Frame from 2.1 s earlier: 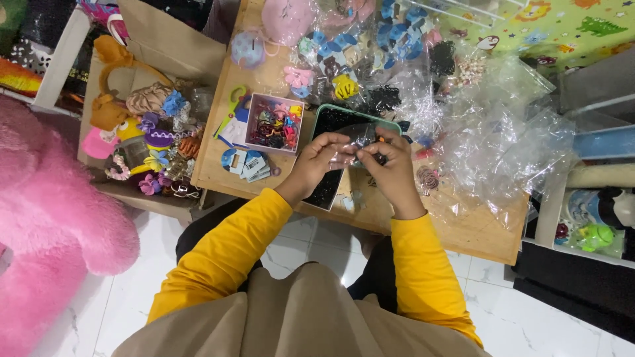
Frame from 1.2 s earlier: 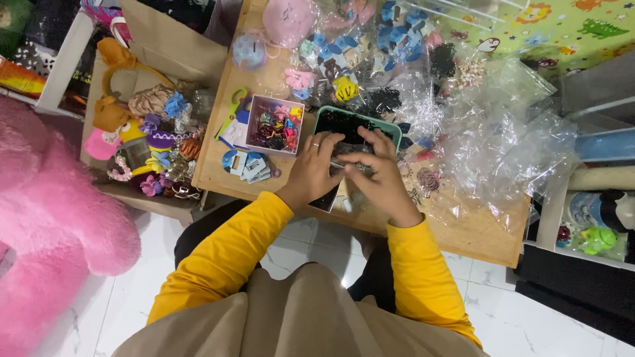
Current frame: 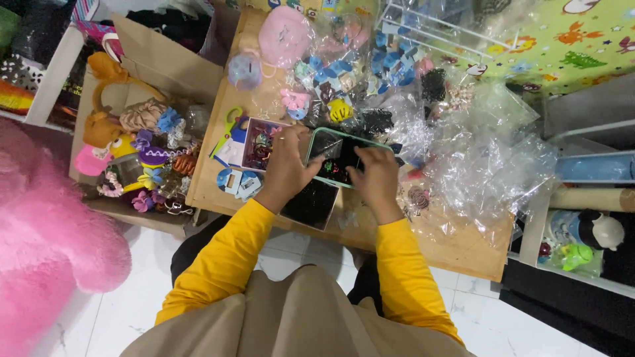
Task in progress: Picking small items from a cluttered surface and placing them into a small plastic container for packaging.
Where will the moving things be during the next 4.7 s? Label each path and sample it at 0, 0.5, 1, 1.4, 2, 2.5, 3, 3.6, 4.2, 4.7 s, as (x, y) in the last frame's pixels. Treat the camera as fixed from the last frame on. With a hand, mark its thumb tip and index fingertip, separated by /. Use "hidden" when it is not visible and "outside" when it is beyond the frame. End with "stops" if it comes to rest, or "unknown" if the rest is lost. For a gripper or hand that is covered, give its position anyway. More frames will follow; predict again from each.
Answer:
small clear plastic bag: (325, 148) (330, 146) (330, 151) (327, 148) (328, 147) (342, 155) (341, 163) (343, 156) (342, 174) (347, 165)
small dark hair clip: hidden hidden hidden hidden (365, 149) (370, 150) (350, 161) hidden hidden hidden
left hand: (322, 159)/(306, 132) (328, 161)/(316, 133) (327, 164)/(316, 136) (325, 163)/(313, 135) (321, 162)/(314, 133) (334, 169)/(329, 140) (343, 173)/(334, 150) (351, 173)/(333, 148) (349, 182)/(344, 156) (346, 176)/(340, 151)
right hand: (349, 169)/(355, 150) (341, 160)/(350, 147) (349, 150)/(350, 153) (350, 152)/(350, 151) (362, 151)/(367, 147) (370, 158)/(372, 150) (347, 166)/(354, 155) (375, 145)/(371, 145) (355, 170)/(347, 163) (368, 172)/(371, 170)

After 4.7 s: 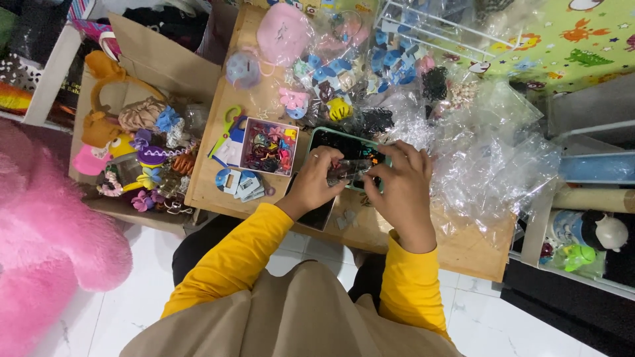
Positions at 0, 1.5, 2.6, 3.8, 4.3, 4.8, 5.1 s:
small clear plastic bag: (346, 171) (328, 147) (342, 155) (342, 158) (343, 155) (336, 155) (333, 159)
small dark hair clip: hidden hidden (387, 147) (356, 156) hidden hidden hidden
left hand: (346, 180)/(340, 156) (335, 166)/(317, 132) (341, 173)/(331, 141) (349, 173)/(338, 141) (353, 172)/(338, 141) (351, 168)/(330, 138) (345, 164)/(330, 136)
right hand: (368, 178)/(371, 176) (344, 155)/(347, 152) (387, 154)/(387, 147) (367, 161)/(359, 151) (377, 150)/(372, 143) (333, 167)/(352, 157) (346, 162)/(346, 165)

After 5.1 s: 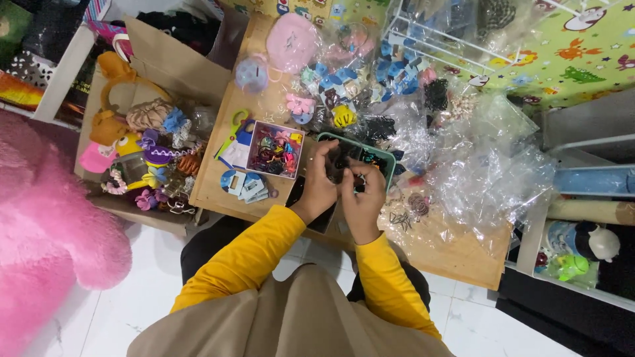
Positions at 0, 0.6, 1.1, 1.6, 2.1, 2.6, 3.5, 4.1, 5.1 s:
small clear plastic bag: (338, 164) (363, 164) (358, 161) (351, 172) (352, 173) (334, 153) (342, 155) (344, 156) (356, 172)
left hand: (349, 169)/(336, 142) (350, 179)/(353, 155) (340, 165)/(345, 152) (343, 170)/(351, 157) (346, 171)/(354, 162) (323, 147)/(327, 140) (321, 149)/(327, 143) (325, 149)/(331, 143) (338, 161)/(349, 164)
right hand: (351, 167)/(351, 170) (394, 165)/(396, 171) (392, 167)/(412, 155) (351, 194)/(361, 174) (348, 197)/(359, 167) (409, 171)/(412, 161) (365, 173)/(369, 164) (366, 168)/(368, 165) (379, 172)/(381, 170)

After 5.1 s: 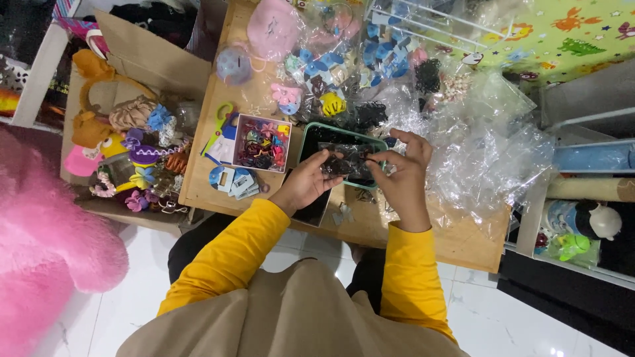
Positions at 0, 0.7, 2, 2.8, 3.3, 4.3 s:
small clear plastic bag: (346, 162) (342, 159) (331, 147) (332, 149) (340, 158) (343, 157)
small dark hair clip: hidden hidden hidden (383, 148) (392, 143) (371, 152)
left hand: (328, 151)/(340, 153) (321, 146)/(335, 152) (309, 134)/(327, 140) (310, 135)/(327, 142) (320, 144)/(334, 153) (320, 143)/(333, 151)
right hand: (370, 160)/(372, 158) (392, 150)/(391, 143) (357, 159)/(361, 157) (379, 154)/(385, 148) (392, 146)/(398, 144) (374, 157)/(379, 155)

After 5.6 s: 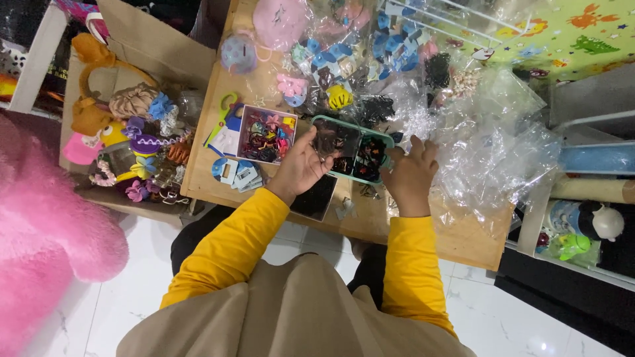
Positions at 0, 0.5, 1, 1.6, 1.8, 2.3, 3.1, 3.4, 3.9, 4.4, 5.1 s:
small clear plastic bag: (334, 143) (334, 142) (333, 142) (341, 147) (349, 151) (344, 159) (337, 145) stops
small brown hair clip: hidden hidden (385, 153) (398, 147) (381, 152) (354, 156) hidden hidden hidden hidden hidden
left hand: (313, 124)/(331, 134) (311, 127)/(329, 137) (311, 124)/(329, 134) (322, 133)/(335, 143) (328, 140)/(340, 148) (334, 145)/(347, 153) (322, 132)/(329, 144) (320, 133)/(327, 144) (316, 132)/(325, 144) (317, 131)/(325, 145) (321, 134)/(330, 147)
right hand: (384, 172)/(389, 155) (383, 158)/(384, 150) (384, 155)/(386, 150) (391, 151)/(392, 145) (381, 153)/(380, 148) (355, 160)/(357, 153) (393, 148)/(396, 141) (376, 158)/(379, 145) (380, 152)/(375, 151) (379, 153)/(380, 156) (377, 152)/(383, 148)

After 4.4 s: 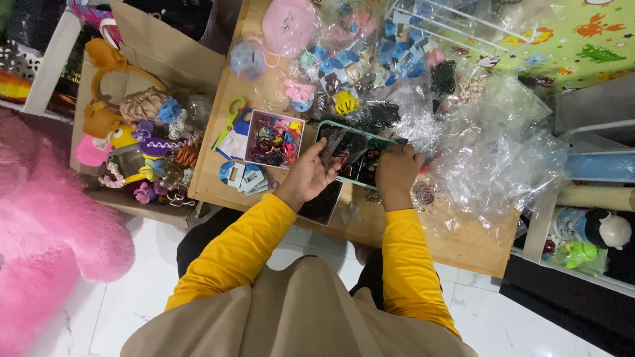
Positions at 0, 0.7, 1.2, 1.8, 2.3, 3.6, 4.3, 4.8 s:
small clear plastic bag: (342, 147) (344, 148) (349, 157) (348, 160) (345, 158) (343, 149) (347, 152) (349, 157)
small brown hair clip: hidden (393, 154) (376, 155) (361, 158) hidden hidden hidden hidden
left hand: (325, 136)/(332, 150) (328, 139)/(336, 152) (336, 147)/(338, 156) (341, 149)/(341, 161) (339, 145)/(340, 162) (326, 137)/(334, 153) (331, 140)/(337, 154) (338, 148)/(343, 159)
right hand: (385, 158)/(386, 161) (384, 158)/(389, 154) (377, 161)/(381, 155) (367, 164)/(362, 159) (408, 151)/(407, 146) (384, 164)/(390, 158) (395, 167)/(399, 163) (397, 167)/(394, 164)

